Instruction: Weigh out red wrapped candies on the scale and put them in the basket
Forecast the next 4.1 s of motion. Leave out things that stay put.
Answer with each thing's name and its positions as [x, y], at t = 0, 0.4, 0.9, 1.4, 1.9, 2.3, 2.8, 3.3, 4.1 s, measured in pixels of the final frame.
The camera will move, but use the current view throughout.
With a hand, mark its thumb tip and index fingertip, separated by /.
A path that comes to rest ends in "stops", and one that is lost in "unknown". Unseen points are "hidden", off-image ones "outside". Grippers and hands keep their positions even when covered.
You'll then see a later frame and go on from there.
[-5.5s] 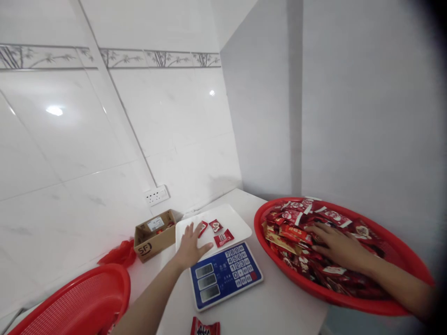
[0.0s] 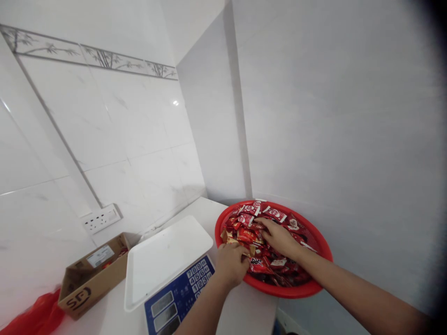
long gold wrapped candy bar: [237, 244] [237, 243] [237, 243] [237, 243] [237, 243] [236, 243] [232, 239] [237, 238] [247, 238]
left hand: [247, 260]/[251, 255] [248, 259]/[251, 256] [247, 259]/[251, 256] [248, 260]/[251, 256] [248, 260]/[251, 256] [246, 260]/[250, 257] [247, 261]/[245, 244] [245, 262]/[243, 238] [236, 246]/[241, 228]
right hand: [263, 231]/[253, 220] [258, 228]/[252, 223] [261, 229]/[254, 223] [259, 231]/[253, 222] [258, 235]/[250, 228] [258, 238]/[250, 236] [260, 240]/[254, 239] [253, 250]/[247, 236] [260, 225]/[263, 227]

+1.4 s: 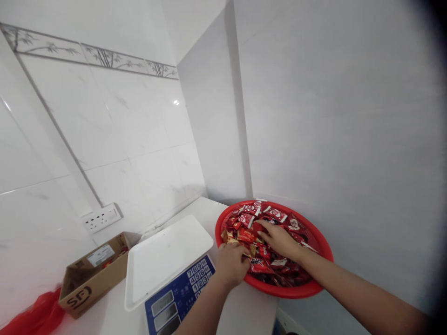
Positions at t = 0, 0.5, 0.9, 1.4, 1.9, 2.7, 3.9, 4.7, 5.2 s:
long gold wrapped candy bar: [237, 243] [237, 243] [237, 243] [232, 239] [238, 238] [247, 237] stops
red candy with floral wrapper: hidden hidden hidden hidden hidden hidden [196, 229] [180, 249] [176, 250]
left hand: [248, 260]/[251, 256] [248, 260]/[251, 256] [247, 260]/[250, 257] [248, 261]/[245, 244] [245, 262]/[244, 238] [236, 246]/[242, 228] [196, 234]/[194, 232] [168, 261]/[181, 242] [197, 260]/[208, 242]
right hand: [260, 231]/[254, 222] [259, 235]/[251, 228] [259, 238]/[251, 236] [260, 240]/[254, 239] [254, 250]/[247, 236] [260, 225]/[263, 226] [270, 240]/[263, 236] [255, 272]/[240, 240] [257, 267]/[234, 246]

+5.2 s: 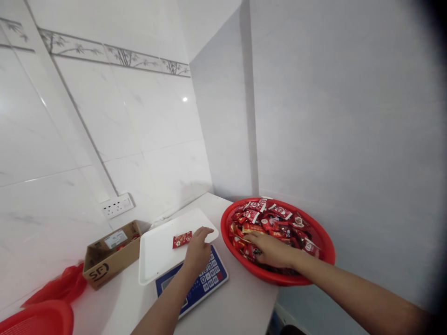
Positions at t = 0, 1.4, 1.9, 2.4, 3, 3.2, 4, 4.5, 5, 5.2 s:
long gold wrapped candy bar: [253, 230] [250, 214] [267, 221] [290, 231] stops
flat red candy packet: hidden [243, 235] [178, 237] [177, 246] [169, 252] stops
left hand: [203, 247]/[215, 232] [246, 224]/[237, 216] [177, 236]/[178, 215] [181, 249]/[178, 229] [230, 247]/[228, 229] [259, 261]/[261, 243] [262, 264]/[259, 249] [252, 263]/[253, 254] [258, 266]/[262, 256] [253, 254]/[259, 251]
right hand: [260, 257]/[239, 237] [257, 220]/[251, 217] [280, 234]/[267, 223] [272, 271]/[249, 247] [279, 267]/[247, 246] [279, 259]/[258, 246] [278, 255]/[258, 243] stops

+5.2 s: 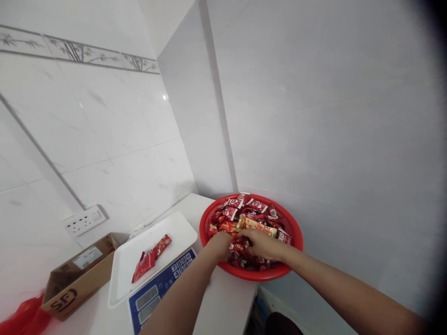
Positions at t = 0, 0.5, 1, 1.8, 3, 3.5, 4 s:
small dark red and white candy: hidden hidden [210, 224] [213, 224] [219, 233] hidden hidden
red candy packet with yellow label: hidden hidden hidden [234, 230] [234, 226] [224, 229] [178, 238]
left hand: [230, 253]/[236, 250] [223, 244]/[226, 241] [215, 228]/[215, 228] [221, 223]/[223, 223] [223, 228]/[221, 223] [231, 235]/[227, 225] [182, 244]/[178, 233]
right hand: [252, 249]/[235, 239] [249, 248]/[235, 238] [223, 255]/[220, 238] [238, 231]/[234, 228] [233, 227]/[233, 221] [230, 234]/[227, 222] [230, 262]/[223, 251]

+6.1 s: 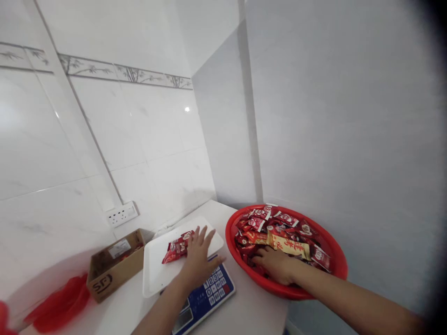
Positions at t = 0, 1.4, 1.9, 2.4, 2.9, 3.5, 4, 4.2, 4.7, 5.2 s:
long gold wrapped candy bar: [288, 246] hidden [278, 243] [280, 243] [298, 247] stops
small red candy with white logo: hidden hidden hidden [260, 254] [249, 239] [250, 240] [251, 242] [249, 239] [249, 241] hidden
bright red wrapped candy: hidden hidden hidden hidden [258, 250] [262, 246] [265, 247] [266, 243] [263, 238] [263, 240]
left hand: [222, 255]/[214, 231] [262, 276]/[265, 269] [256, 271]/[267, 263] [255, 262]/[263, 253] [250, 248]/[249, 236] [252, 241]/[246, 235] [253, 242]/[248, 236] [250, 238]/[250, 232] [261, 247]/[259, 243] [263, 249]/[259, 252]

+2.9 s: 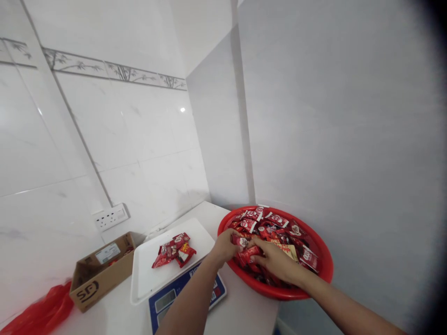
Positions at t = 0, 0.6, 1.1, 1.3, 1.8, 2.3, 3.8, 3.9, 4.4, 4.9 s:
small red candy with white logo: [241, 242] [242, 243] [243, 245] [241, 241] [241, 244] hidden [180, 241] [180, 240] [184, 240] [193, 246]
bright red wrapped candy: [249, 253] [254, 248] [256, 249] [257, 246] [254, 241] [254, 243] [169, 249] [168, 248] [173, 243] [168, 248]
left hand: [241, 251]/[241, 238] [244, 244]/[237, 237] [245, 245]/[240, 238] [242, 241]/[242, 234] [252, 249]/[250, 246] [254, 252]/[250, 255] [170, 272]/[172, 238] [167, 272]/[171, 238] [178, 247]/[176, 239] [165, 257]/[166, 249]
right hand: [255, 258]/[248, 252] [252, 249]/[251, 246] [253, 246]/[257, 249] [253, 244]/[259, 246] [254, 240]/[255, 239] [252, 249]/[256, 249] [254, 240]/[253, 240] stops

